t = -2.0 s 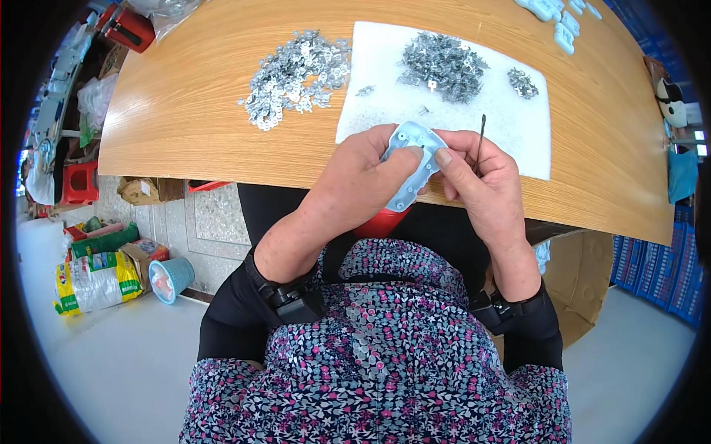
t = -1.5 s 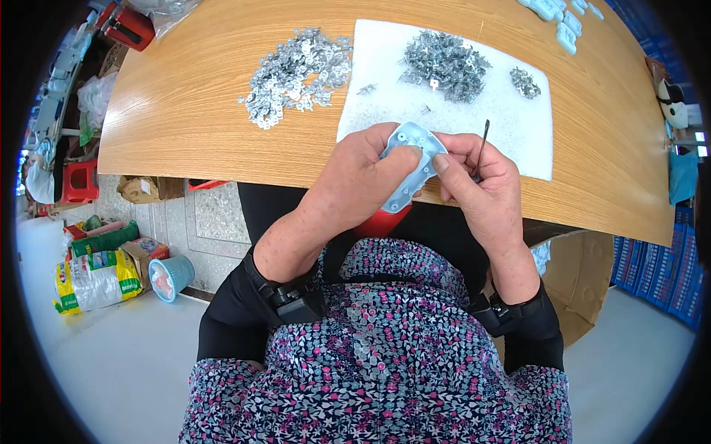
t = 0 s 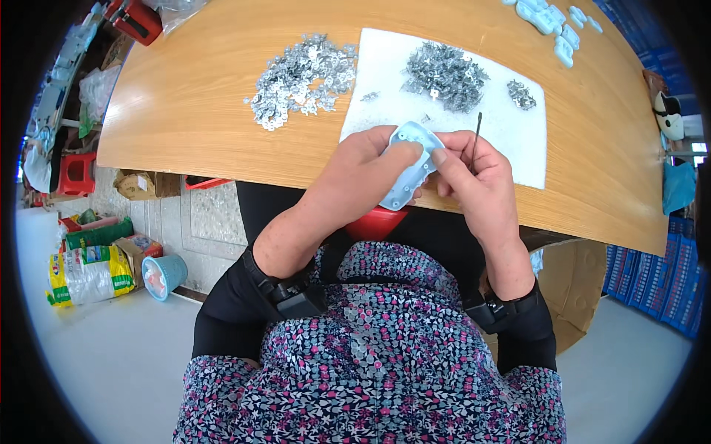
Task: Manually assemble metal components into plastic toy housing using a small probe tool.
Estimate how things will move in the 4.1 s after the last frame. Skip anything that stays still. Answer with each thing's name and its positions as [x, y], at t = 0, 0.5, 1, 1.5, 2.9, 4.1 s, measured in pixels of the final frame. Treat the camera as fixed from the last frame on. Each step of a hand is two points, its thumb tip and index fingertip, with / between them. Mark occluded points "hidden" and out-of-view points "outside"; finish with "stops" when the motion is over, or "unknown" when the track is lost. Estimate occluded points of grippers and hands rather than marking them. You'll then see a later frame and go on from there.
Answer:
light blue plastic toy housing: [410, 164] [406, 122] [425, 129] [430, 132] [355, 149] [391, 155]
small probe screwdriver: [474, 147] [471, 146] [496, 134] [511, 145] [523, 133] [523, 133]
left hand: [410, 143]/[421, 153] [370, 85]/[420, 83] [381, 98]/[411, 83] [414, 129]/[412, 92] [356, 110]/[390, 112] [409, 140]/[421, 115]
right hand: [439, 151]/[431, 144] [430, 154]/[428, 133] [456, 135]/[446, 129] [472, 149]/[462, 137] [439, 126]/[440, 122] [429, 181]/[429, 168]

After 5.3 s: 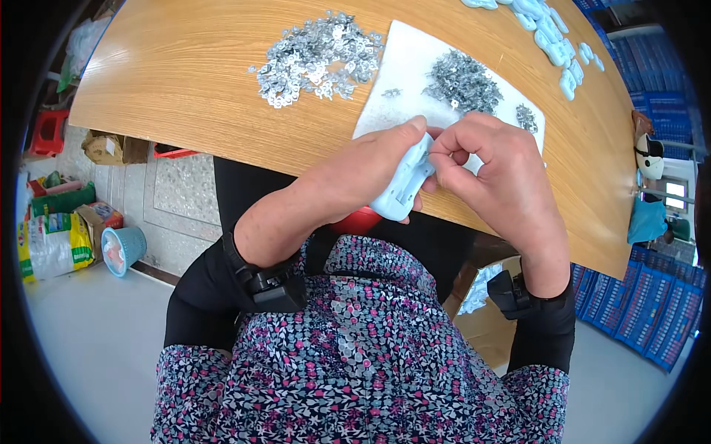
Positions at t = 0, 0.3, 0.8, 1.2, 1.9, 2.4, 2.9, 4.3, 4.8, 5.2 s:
light blue plastic toy housing: [404, 178] [405, 180] [404, 183] [403, 186] [413, 175] [388, 173] [345, 148] [337, 133] [349, 119] [362, 137]
small metal contact plate: hidden hidden hidden hidden hidden hidden hidden [400, 100] [389, 124] [383, 113]
left hand: [419, 120]/[437, 157] [417, 119]/[439, 153] [417, 123]/[439, 136] [420, 126]/[441, 144] [411, 146]/[434, 123] [402, 134]/[444, 147] [344, 112]/[370, 103] [315, 93]/[362, 93] [373, 118]/[380, 91] [345, 95]/[387, 98]
right hand: [445, 157]/[453, 152] [449, 156]/[451, 152] [440, 166]/[429, 140] [437, 164]/[426, 143] [451, 161]/[436, 142] [431, 160]/[422, 143] [464, 140]/[468, 129] [417, 104]/[408, 101] [398, 130]/[399, 122] [397, 133]/[398, 120]

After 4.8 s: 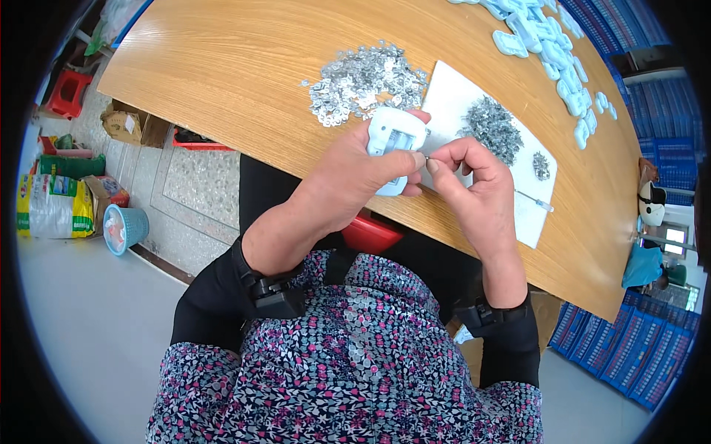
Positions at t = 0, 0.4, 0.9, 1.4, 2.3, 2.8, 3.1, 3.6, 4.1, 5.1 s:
light blue plastic toy housing: [394, 149] [401, 167] [403, 166] [412, 178] [404, 183] [405, 197] [411, 200] [515, 269] hidden hidden
light blue plastic toy housing: [510, 44] [510, 44] [510, 44] [510, 44] [510, 44] [510, 44] [510, 44] [510, 44] [510, 44] [508, 70]
left hand: [418, 153]/[423, 128] [394, 127]/[426, 133] [394, 128]/[421, 139] [409, 137]/[440, 141] [414, 152]/[445, 155] [415, 162]/[456, 171] [420, 155]/[469, 176] [471, 210]/[479, 200] [494, 74]/[487, 73] [530, 56]/[520, 64]
right hand: [435, 166]/[436, 158] [433, 168]/[436, 157] [436, 173]/[429, 157] [448, 151]/[441, 136] [450, 172]/[447, 148] [450, 178]/[448, 158] [460, 188]/[452, 166] [540, 273]/[534, 263] [556, 299]/[558, 294] [554, 196]/[554, 188]

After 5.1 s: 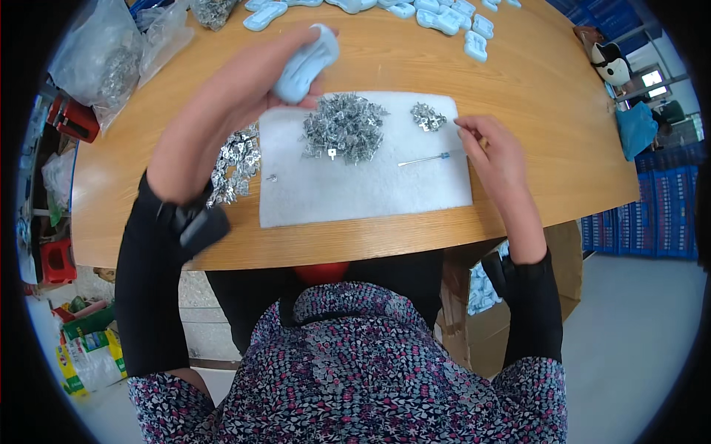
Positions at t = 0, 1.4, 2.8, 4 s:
light blue plastic toy housing: [307, 64] [373, 146] [368, 194] [337, 220]
metal double battery contact: hidden [404, 164] [379, 167] [345, 195]
left hand: [313, 34]/[330, 42] [390, 168]/[387, 132] [343, 152]/[389, 154] [313, 185]/[356, 175]
right hand: [466, 136]/[463, 127] [420, 170]/[417, 155] [397, 168]/[392, 166] [365, 199]/[363, 193]

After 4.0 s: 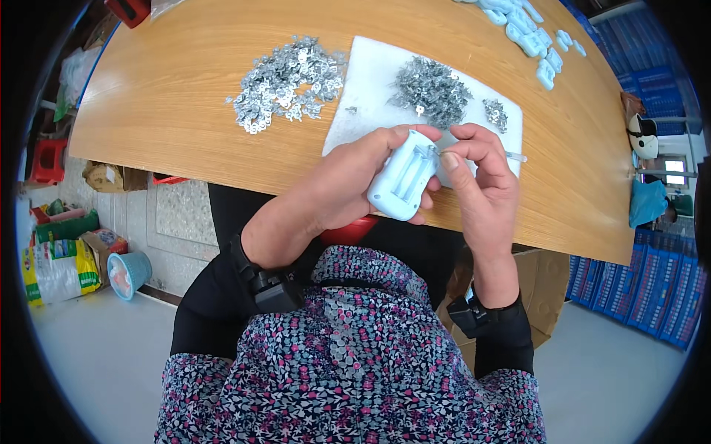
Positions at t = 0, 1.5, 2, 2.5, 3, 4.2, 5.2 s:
metal double battery contact: [430, 151] [421, 155] [423, 157] [425, 158] [426, 160] [421, 164] hidden
left hand: [399, 131]/[437, 138] [404, 137]/[428, 145] [410, 138]/[431, 146] [411, 136]/[432, 143] [413, 136]/[435, 144] [413, 140]/[434, 148] [414, 146]/[436, 158]
right hand: [449, 161]/[448, 156] [439, 189]/[442, 170] [432, 174]/[431, 153] [431, 177]/[433, 150] [433, 172]/[439, 153] [435, 168]/[436, 157] [431, 171]/[436, 163]

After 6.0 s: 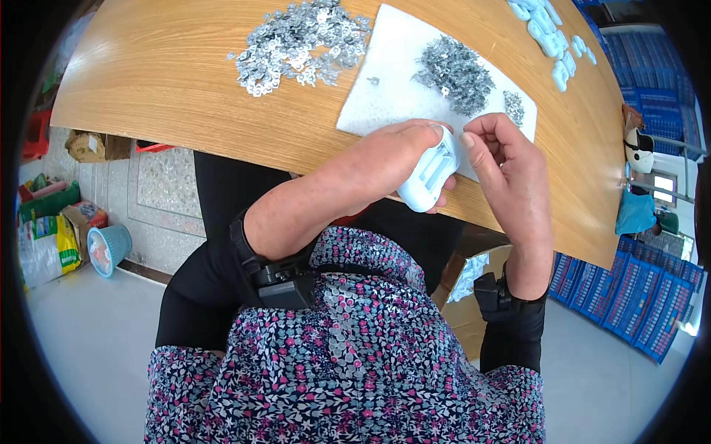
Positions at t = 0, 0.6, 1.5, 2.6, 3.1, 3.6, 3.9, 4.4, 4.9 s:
light blue plastic toy housing: [430, 169] [428, 171] [414, 147] [415, 148] [418, 147] [421, 151] stops
small probe screwdriver: [532, 154] [532, 154] [510, 149] hidden [491, 147] [464, 143] [460, 143] hidden hidden
metal double battery contact: [443, 149] [442, 151] [429, 127] [430, 126] [431, 126] [438, 130] [441, 131] hidden hidden
left hand: [442, 127]/[452, 148] [438, 139]/[453, 136] [421, 107]/[442, 117] [419, 104]/[437, 115] [422, 104]/[442, 116] [426, 106]/[445, 119] [430, 108]/[446, 119] [433, 111]/[448, 123] [428, 105]/[447, 123]
right hand: [466, 141]/[471, 140] [462, 159]/[455, 147] [508, 152]/[509, 148] [516, 166]/[511, 142] [491, 157]/[486, 148] [467, 161]/[461, 140] [471, 165]/[463, 143] [474, 170]/[460, 142] [475, 170]/[459, 140]

